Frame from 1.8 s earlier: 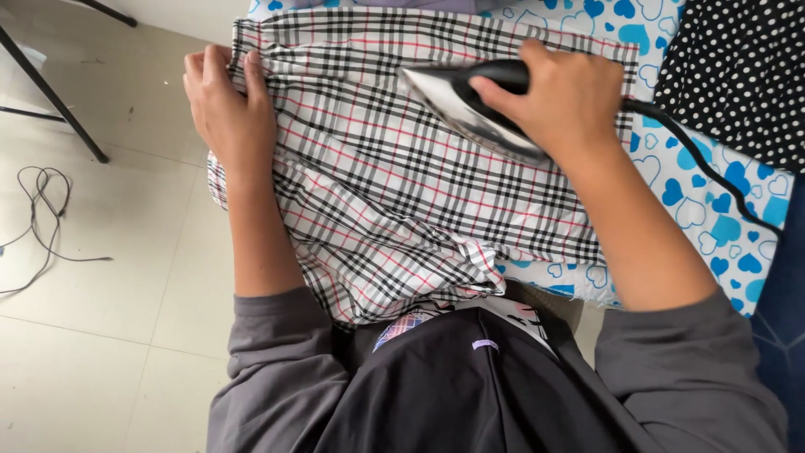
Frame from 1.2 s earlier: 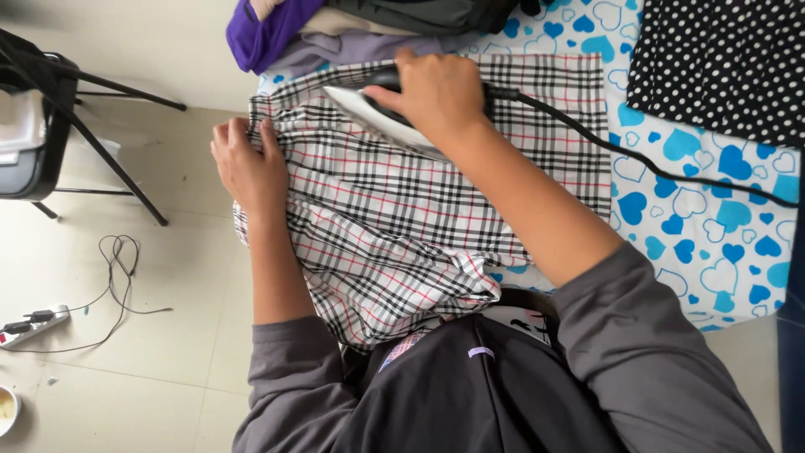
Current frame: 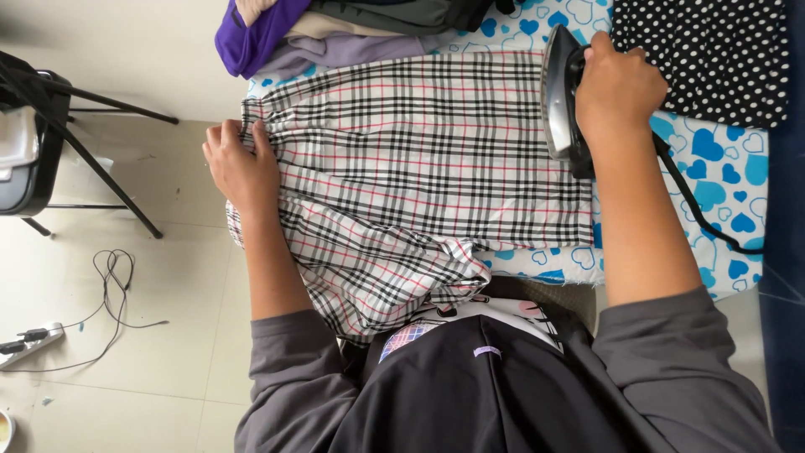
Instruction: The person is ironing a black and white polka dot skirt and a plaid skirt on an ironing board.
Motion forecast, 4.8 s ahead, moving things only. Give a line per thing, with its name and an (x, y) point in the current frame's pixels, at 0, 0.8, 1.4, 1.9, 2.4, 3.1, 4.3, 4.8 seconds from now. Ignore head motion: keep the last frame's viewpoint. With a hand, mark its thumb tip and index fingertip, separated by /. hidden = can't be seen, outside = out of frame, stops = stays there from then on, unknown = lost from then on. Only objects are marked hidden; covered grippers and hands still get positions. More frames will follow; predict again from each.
black and silver iron: (569, 101) (547, 148) (532, 132) (520, 172) (500, 90) (505, 200) (512, 223) (373, 212)
right hand: (596, 51)/(600, 49) (563, 113)/(571, 103) (543, 92)/(548, 79) (533, 141)/(537, 123) (508, 47)/(512, 35) (515, 180)/(518, 158) (523, 216)/(517, 197) (370, 206)/(379, 183)

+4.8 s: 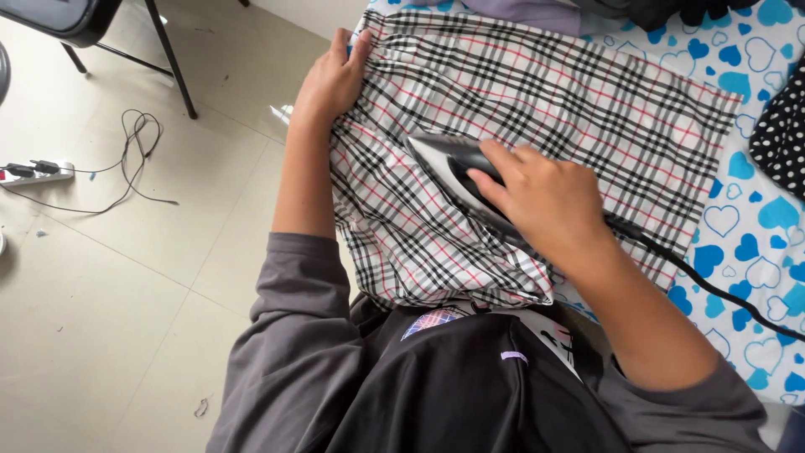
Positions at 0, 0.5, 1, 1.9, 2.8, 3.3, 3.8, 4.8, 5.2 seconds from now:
black and silver iron: (472, 180) (520, 212) (597, 194) (562, 159) (488, 76) (623, 121) (678, 176) (697, 173) (629, 256)
left hand: (366, 36)/(355, 39) (369, 36)/(356, 47) (370, 31)/(359, 49) (371, 28)/(359, 50) stops
right hand: (472, 173)/(492, 152) (526, 207)/(531, 172) (609, 184)/(620, 149) (568, 138)/(579, 112) (483, 40)/(513, 35) (640, 73)/(665, 73) (708, 139)/(728, 132) (729, 131)/(751, 134) (644, 242)/(664, 225)

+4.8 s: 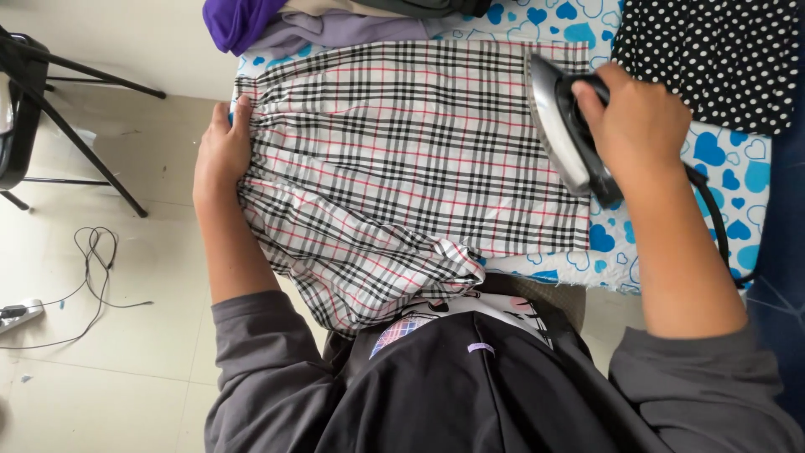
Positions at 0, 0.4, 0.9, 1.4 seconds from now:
black and silver iron: (572, 128) (531, 223) (418, 211) (520, 238)
right hand: (580, 86)/(601, 82) (537, 208)/(550, 186) (411, 219)/(444, 196) (528, 230)/(558, 226)

